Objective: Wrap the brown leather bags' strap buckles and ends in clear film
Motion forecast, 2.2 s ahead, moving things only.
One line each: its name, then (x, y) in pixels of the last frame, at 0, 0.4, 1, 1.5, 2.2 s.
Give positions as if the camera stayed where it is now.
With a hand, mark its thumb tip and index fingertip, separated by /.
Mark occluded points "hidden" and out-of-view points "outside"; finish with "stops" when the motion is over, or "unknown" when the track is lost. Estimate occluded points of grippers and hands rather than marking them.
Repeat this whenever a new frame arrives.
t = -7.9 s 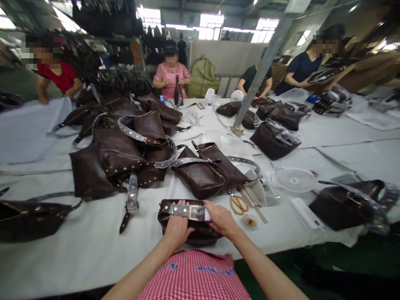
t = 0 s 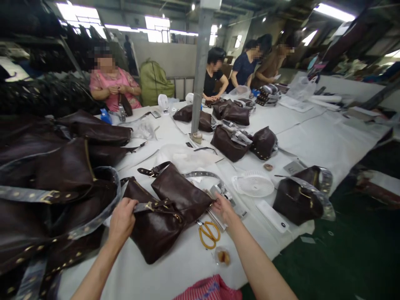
brown leather bag with gold zipper: (152, 227) (123, 251) (117, 258) stops
brown leather bag with gold zipper: (181, 193) (175, 207) (153, 251) outside outside
left hand: (130, 212)/(139, 206) outside/(68, 296) outside unknown

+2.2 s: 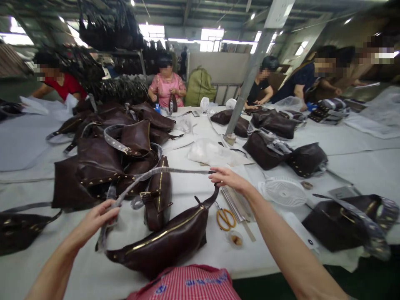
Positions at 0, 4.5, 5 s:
brown leather bag with gold zipper: (164, 243) (179, 209) (179, 209)
right hand: (211, 178)/(208, 175) (219, 153)/(219, 153) (221, 153)/(223, 154)

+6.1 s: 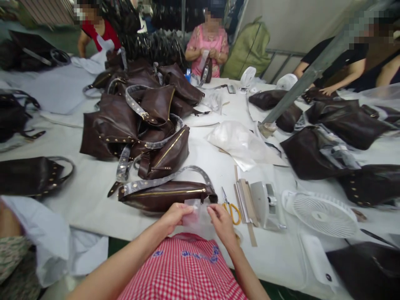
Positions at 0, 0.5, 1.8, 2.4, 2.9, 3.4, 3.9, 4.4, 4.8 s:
small piece of clear film: (196, 213) (191, 217) (192, 223) (191, 229) (191, 221) (194, 220) (197, 213) (197, 205) (200, 200)
left hand: (196, 207)/(196, 215) (191, 219)/(190, 224) (193, 228)/(189, 230) (196, 224)/(194, 228) (195, 218)/(196, 223) (199, 217)/(199, 222) (202, 202)/(200, 207) (201, 196)/(199, 201) (200, 197)/(198, 202)
right hand: (207, 209)/(207, 209) (199, 208)/(201, 209) (197, 210)/(203, 211) (195, 212)/(201, 212) (195, 210)/(199, 207) (203, 196)/(196, 200) (205, 197)/(199, 203) (207, 194)/(199, 193) (204, 197)/(199, 191)

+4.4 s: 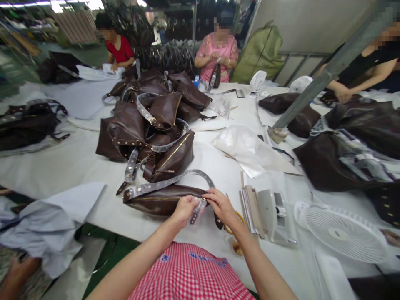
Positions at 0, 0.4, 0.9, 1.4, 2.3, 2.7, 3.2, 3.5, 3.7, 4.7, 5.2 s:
brown leather bag with gold zipper: (164, 203) (166, 202) (167, 199) stops
small piece of clear film: (198, 209) (201, 205) (196, 202) (198, 202) (200, 205) (197, 207) (196, 212) (197, 212) (195, 212) (196, 210) (201, 201)
left hand: (202, 200)/(200, 205) (201, 201)/(199, 206) (203, 206)/(199, 207) (200, 204)/(200, 212) (197, 209)/(199, 206) (201, 201)/(201, 208) (199, 207)/(200, 202) (205, 204)/(201, 203) (203, 206)/(200, 203) (200, 195)/(204, 212) (203, 201)/(201, 204)
right hand: (208, 199)/(201, 197) (205, 202)/(200, 195) (201, 199)/(201, 201) (200, 207)/(198, 201) (206, 201)/(203, 206) (204, 204)/(206, 207) (204, 200)/(202, 204) (203, 201)/(198, 199) (203, 202)/(197, 199) (203, 203)/(197, 198) (204, 201)/(198, 189)

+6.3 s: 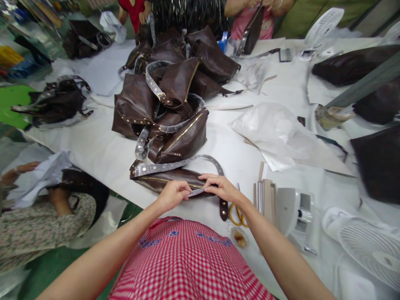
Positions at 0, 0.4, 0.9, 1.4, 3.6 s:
small piece of clear film: (196, 192) (202, 188) (203, 189) (205, 187) (199, 194)
left hand: (189, 194)/(191, 196) (201, 192)/(201, 195) (210, 188)/(205, 195) (207, 189)/(204, 194) (197, 195)/(196, 202)
right hand: (204, 189)/(205, 192) (204, 189)/(204, 192) (206, 190)/(205, 194) (271, 229)/(265, 226) (264, 235)/(265, 245)

